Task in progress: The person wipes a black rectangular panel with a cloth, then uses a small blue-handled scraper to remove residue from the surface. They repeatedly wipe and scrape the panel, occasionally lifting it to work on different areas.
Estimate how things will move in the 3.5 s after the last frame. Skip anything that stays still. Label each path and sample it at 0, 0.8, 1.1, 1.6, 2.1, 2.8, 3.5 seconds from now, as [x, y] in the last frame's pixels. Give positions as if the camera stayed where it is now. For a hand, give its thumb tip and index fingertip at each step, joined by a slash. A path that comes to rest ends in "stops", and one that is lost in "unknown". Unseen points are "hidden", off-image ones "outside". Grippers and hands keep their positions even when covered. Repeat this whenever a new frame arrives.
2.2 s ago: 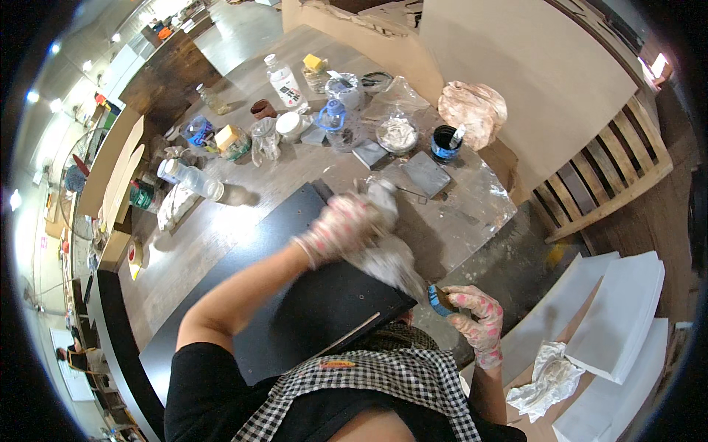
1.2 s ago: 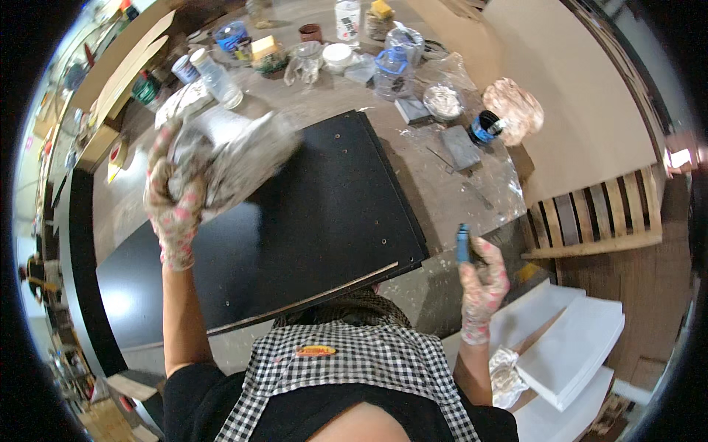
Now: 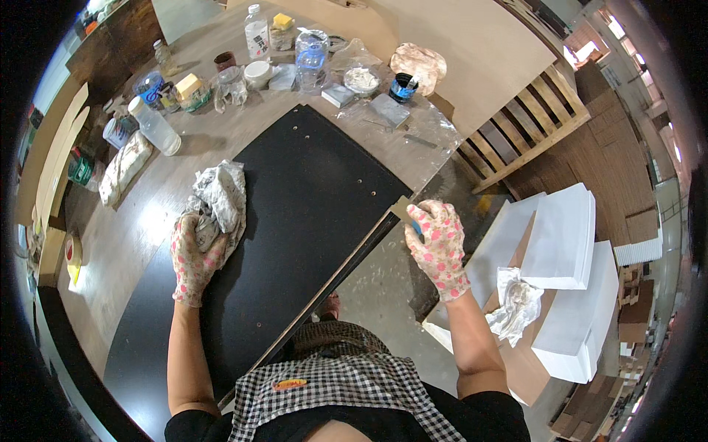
stained white wiping cloth: [219, 204] [219, 205] [219, 205] [215, 204] [215, 205] [218, 210] [144, 297]
small blue-handled scraper: [407, 215] [402, 216] [421, 200] [413, 206] [412, 208] [331, 314] [321, 314]
left hand: [220, 237]/[201, 220] [220, 237]/[201, 218] [217, 236]/[199, 219] [213, 237]/[195, 217] [213, 235]/[194, 217] [220, 240]/[196, 220] [148, 319]/[130, 304]
right hand: [409, 228]/[412, 209] [404, 232]/[407, 212] [421, 213]/[428, 196] [409, 226]/[422, 205] [403, 231]/[418, 209] [344, 317]/[341, 296] [318, 325]/[324, 310]

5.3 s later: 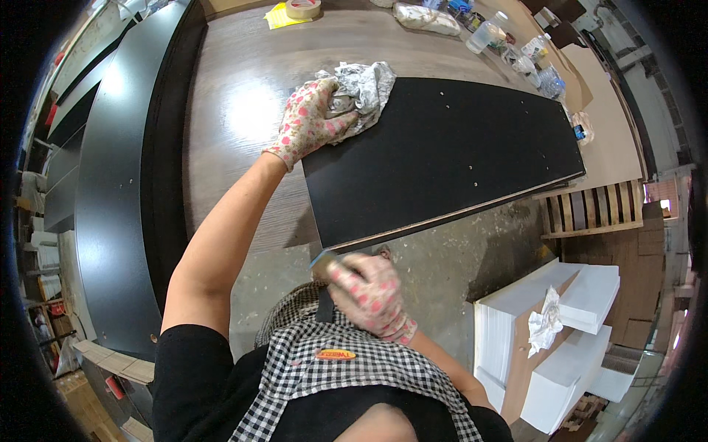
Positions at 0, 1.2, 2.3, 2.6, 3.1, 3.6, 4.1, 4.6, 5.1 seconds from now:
stained white wiping cloth: [360, 94] [346, 96] [561, 163] [499, 172] [257, 272] [422, 166] [236, 238] [463, 159] [451, 162]
small blue-handled scraper: [326, 266] [536, 196] [556, 123] [560, 127] [562, 129] [561, 125] [559, 124] [512, 88] [420, 81]
left hand: [351, 115]/[335, 93] [340, 97]/[334, 78] [567, 190]/[570, 177] [511, 216]/[516, 193] [266, 290]/[245, 269] [416, 204]/[375, 180] [243, 273]/[204, 283] [471, 181]/[459, 163] [463, 196]/[449, 163]
right hand: [332, 296]/[326, 277] [531, 204]/[543, 192] [563, 123]/[553, 118] [565, 125]/[557, 121] [570, 126]/[563, 121] [565, 120]/[559, 118] [565, 119]/[560, 117] [517, 96]/[516, 84] [432, 89]/[424, 76]

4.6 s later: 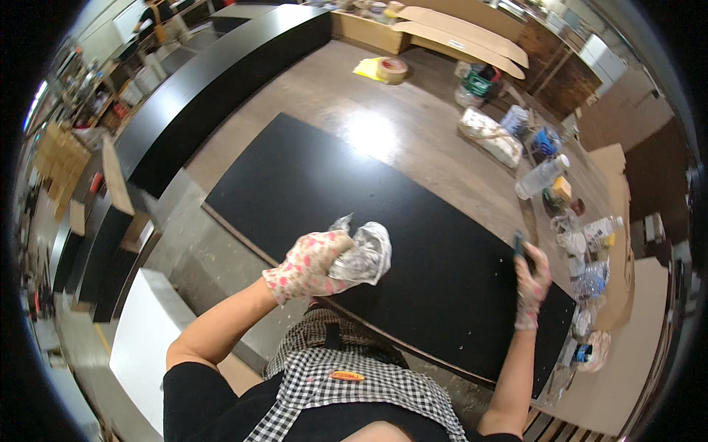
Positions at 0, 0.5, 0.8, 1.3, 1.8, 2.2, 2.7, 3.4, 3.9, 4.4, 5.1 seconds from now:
stained white wiping cloth: [361, 254] [347, 248] [354, 251] [359, 255] [357, 276] [357, 257] [370, 282] [359, 287] [373, 295] [446, 338] [452, 344]
small blue-handled scraper: [519, 248] [398, 171] [303, 123] [300, 116] [210, 185] [415, 162] [420, 178] [491, 253] [524, 275] [558, 310] [552, 310]
left hand: [352, 279]/[352, 253] [326, 279]/[343, 246] [332, 280]/[348, 251] [332, 289]/[356, 253] [342, 288]/[367, 247] [334, 288]/[351, 258] [341, 312]/[366, 282] [328, 316]/[352, 287] [347, 321]/[365, 293] [423, 360]/[440, 335] [428, 366]/[445, 342]
right hand: [519, 259]/[527, 246] [402, 184]/[405, 168] [308, 132]/[310, 121] [309, 125]/[309, 113] [230, 188]/[228, 175] [413, 170]/[427, 151] [419, 187]/[434, 170] [481, 257]/[490, 243] [512, 280]/[522, 269] [551, 319]/[561, 310] [547, 314]/[558, 310]

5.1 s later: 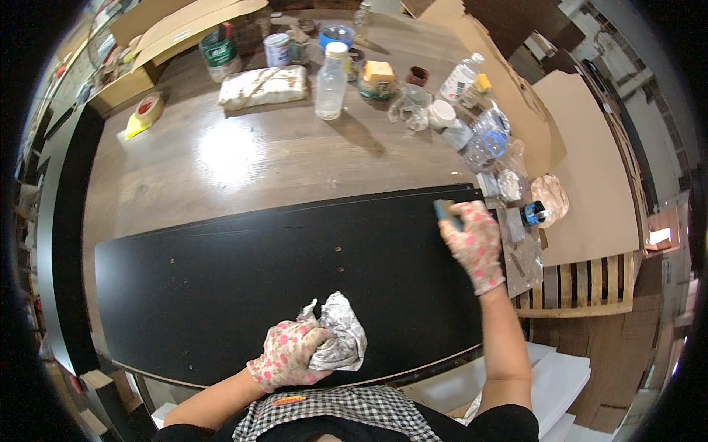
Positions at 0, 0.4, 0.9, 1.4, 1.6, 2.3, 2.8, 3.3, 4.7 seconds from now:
stained white wiping cloth: [338, 334] [306, 340] [205, 333] [145, 328] [118, 289] [471, 199] [275, 218] [82, 255] [91, 300]
small blue-handled scraper: [446, 214] [288, 213] [230, 228] [87, 242] [128, 210] [517, 266] [526, 269] [534, 260] [531, 223]
left hand: [330, 369]/[328, 338] [309, 372]/[298, 341] [212, 368]/[196, 336] [156, 352]/[134, 319] [152, 322]/[125, 294] [472, 242]/[479, 206] [285, 250]/[278, 211] [76, 233]/[73, 226] [109, 325]/[109, 319]
right hand: [442, 222]/[454, 210] [298, 227]/[298, 203] [235, 238]/[234, 221] [93, 245]/[92, 232] [142, 225]/[135, 204] [517, 278]/[527, 270] [530, 273]/[536, 265] [536, 262]/[548, 261] [533, 230]/[543, 232]

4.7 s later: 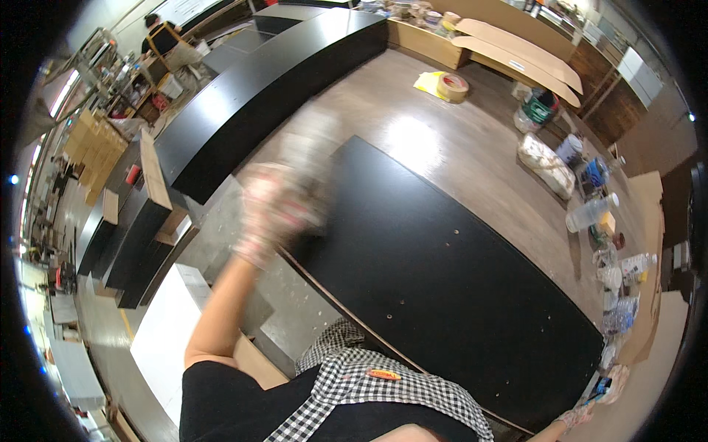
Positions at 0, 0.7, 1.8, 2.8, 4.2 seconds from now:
stained white wiping cloth: [304, 166] [336, 191] [583, 347] [235, 198] [525, 175]
small blue-handled scraper: [598, 389] [592, 395] outside [516, 225] [627, 247]
black rectangular panel: [442, 287] [442, 287] [442, 287] [442, 287] [478, 270]
left hand: [299, 202]/[305, 198] [330, 199]/[332, 169] [565, 369]/[587, 358] [242, 232]/[234, 219] [528, 198]/[514, 178]
right hand: [597, 394]/[597, 401] [596, 394]/[596, 400] outside [521, 234]/[531, 213] [626, 260]/[648, 245]

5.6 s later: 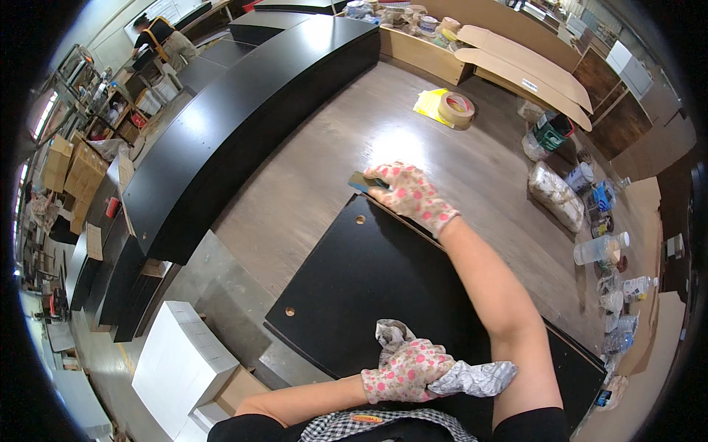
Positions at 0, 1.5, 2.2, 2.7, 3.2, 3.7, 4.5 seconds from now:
stained white wiping cloth: [442, 370] [456, 362] [457, 377] [471, 393] [442, 385] [426, 390] [460, 394]
small blue-handled scraper: [364, 182] [515, 264] [390, 186] [265, 325] [394, 191] [540, 309] [558, 338]
left hand: [440, 392]/[449, 373] [457, 385]/[460, 368] [451, 396]/[456, 380] [447, 405]/[471, 376] [429, 406]/[444, 385] [418, 406]/[422, 392] [460, 415]/[458, 398]
right hand: [377, 193]/[374, 176] [525, 276]/[525, 256] [389, 197]/[391, 179] [285, 334]/[273, 319] [397, 205]/[398, 187] [531, 313]/[539, 297] [558, 347]/[567, 337]

